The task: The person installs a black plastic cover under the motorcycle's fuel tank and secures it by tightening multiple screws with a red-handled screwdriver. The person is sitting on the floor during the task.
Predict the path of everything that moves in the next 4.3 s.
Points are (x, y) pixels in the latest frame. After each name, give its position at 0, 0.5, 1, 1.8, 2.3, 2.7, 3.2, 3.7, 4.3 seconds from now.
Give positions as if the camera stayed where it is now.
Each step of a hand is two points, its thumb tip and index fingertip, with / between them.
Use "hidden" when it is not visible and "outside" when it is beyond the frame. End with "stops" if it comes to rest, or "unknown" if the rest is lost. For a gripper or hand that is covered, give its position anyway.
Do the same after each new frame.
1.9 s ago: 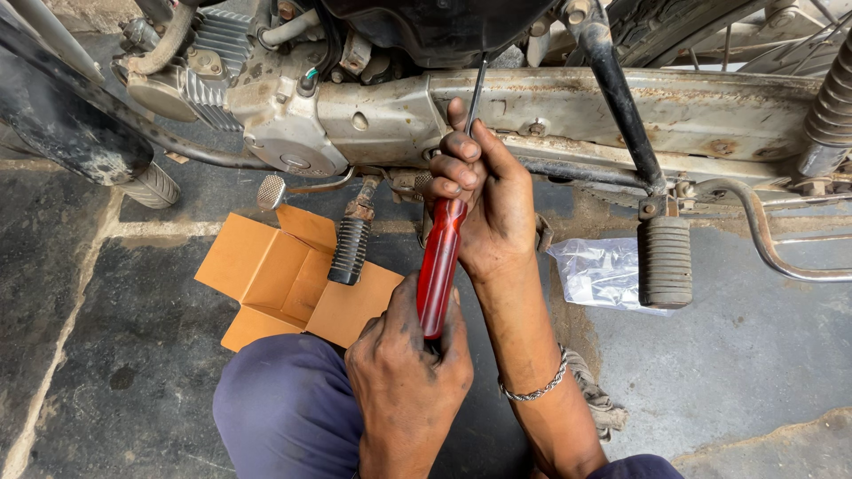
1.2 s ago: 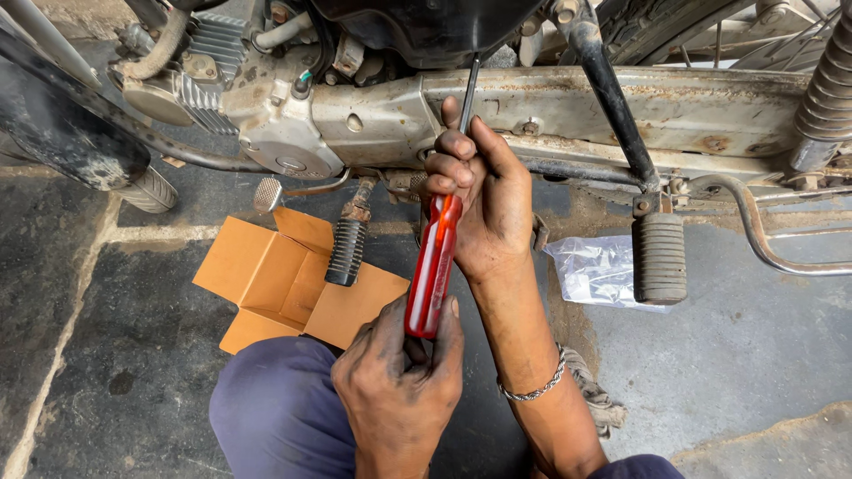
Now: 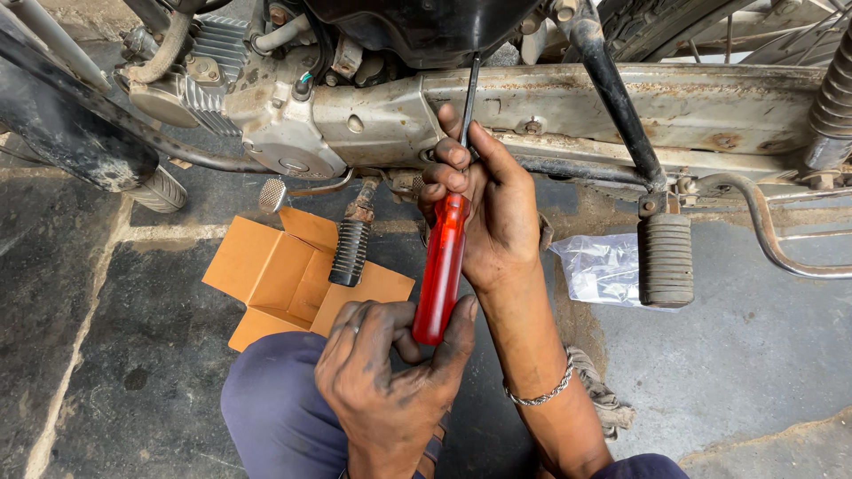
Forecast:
left hand: (470, 308)/(424, 331) (416, 303)/(486, 356) (448, 311)/(428, 333) (418, 296)/(428, 243) (408, 287)/(461, 240) (398, 275)/(439, 240) (451, 284)/(457, 231) (439, 262)/(460, 221) (439, 243)/(471, 236)
right hand: (481, 129)/(448, 116) (487, 127)/(473, 116) (477, 139)/(439, 128) (473, 131)/(439, 123) (476, 125)/(444, 116) (476, 118)/(444, 109) (482, 116)/(447, 106) (485, 116)/(451, 106) (478, 117)/(438, 109)

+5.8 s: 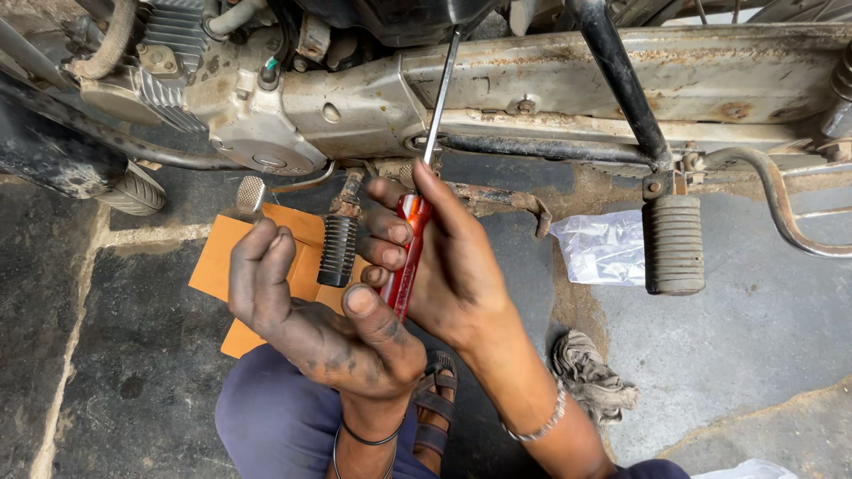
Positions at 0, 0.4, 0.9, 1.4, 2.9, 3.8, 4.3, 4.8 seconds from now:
red-handled screwdriver: (415, 208) (433, 201) (422, 208) (417, 208) (425, 200) (451, 195) (445, 198) (438, 192)
left hand: (360, 288)/(284, 236) (388, 293)/(327, 235) (368, 305)/(319, 247) (346, 300)/(317, 236) (351, 388)/(425, 332) (541, 322)/(481, 310) (483, 356)/(427, 307) (479, 304)/(458, 295)
right hand: (425, 171)/(381, 196) (452, 143)/(458, 218) (439, 162)/(427, 225) (416, 186)/(407, 227) (423, 149)/(386, 161) (456, 129)/(436, 152) (458, 122)/(442, 144) (461, 118)/(438, 136)

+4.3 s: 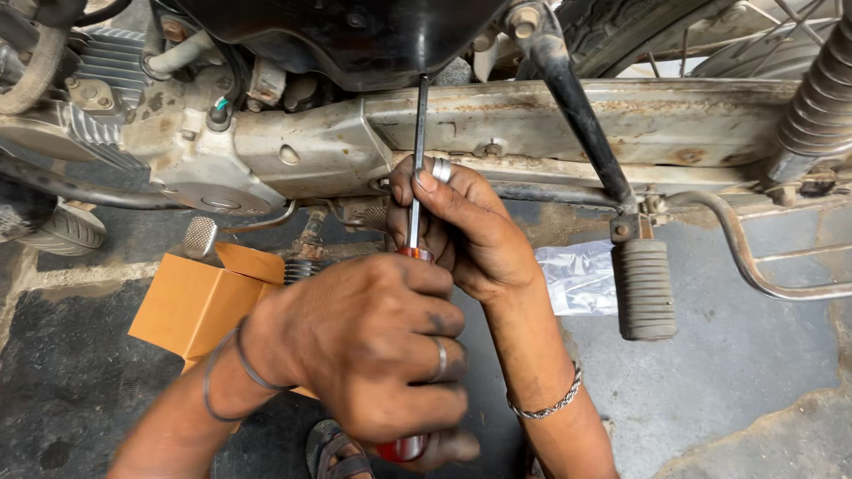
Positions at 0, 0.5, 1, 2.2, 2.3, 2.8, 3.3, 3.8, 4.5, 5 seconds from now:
red-handled screwdriver: (413, 257) (405, 252) (405, 258) (493, 302) (486, 307) (462, 295) (452, 306) (438, 293) (416, 294) (418, 297)
small metal screw: hidden hidden hidden (430, 280) (430, 280) (425, 275) (417, 268) (407, 259) (382, 214) (390, 220)
left hand: (460, 439)/(395, 385) (454, 387)/(430, 368) (481, 397)/(425, 381) (363, 319)/(361, 297) (363, 313)/(359, 297) (361, 305)/(357, 291) (365, 301)/(364, 289) (393, 285)/(402, 263) (348, 229)/(381, 229) (360, 241)/(388, 230)
right hand: (425, 173)/(408, 195) (428, 169)/(404, 187) (430, 176)/(412, 192) (460, 318)/(463, 316) (455, 309)/(452, 298) (424, 279)/(430, 268) (411, 303)/(406, 298) (408, 266)/(435, 272) (395, 268)/(391, 293) (401, 274)/(401, 304)

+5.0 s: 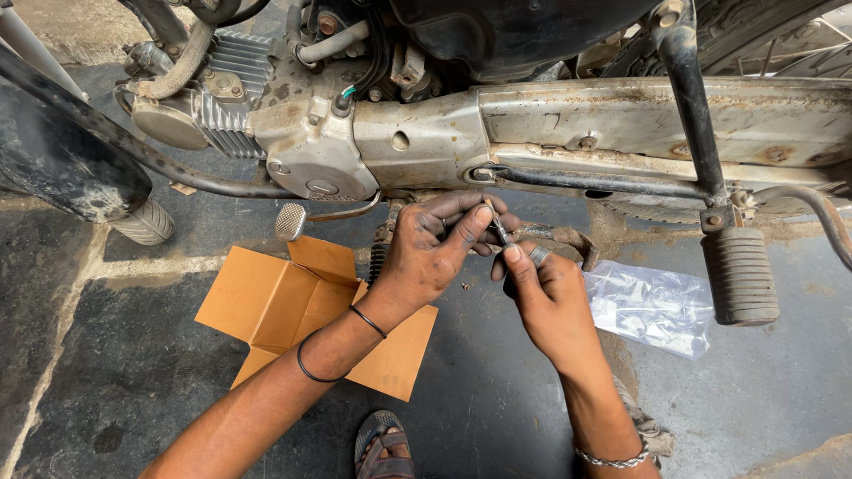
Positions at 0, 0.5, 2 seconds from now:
red-handled screwdriver: (522, 274) (496, 321) (518, 91)
small metal screw: (489, 205) (442, 185) hidden
left hand: (483, 213)/(499, 208) (439, 193)/(453, 191) unknown
right hand: (510, 250)/(500, 282) (486, 274)/(495, 243) (332, 455)/(523, 157)

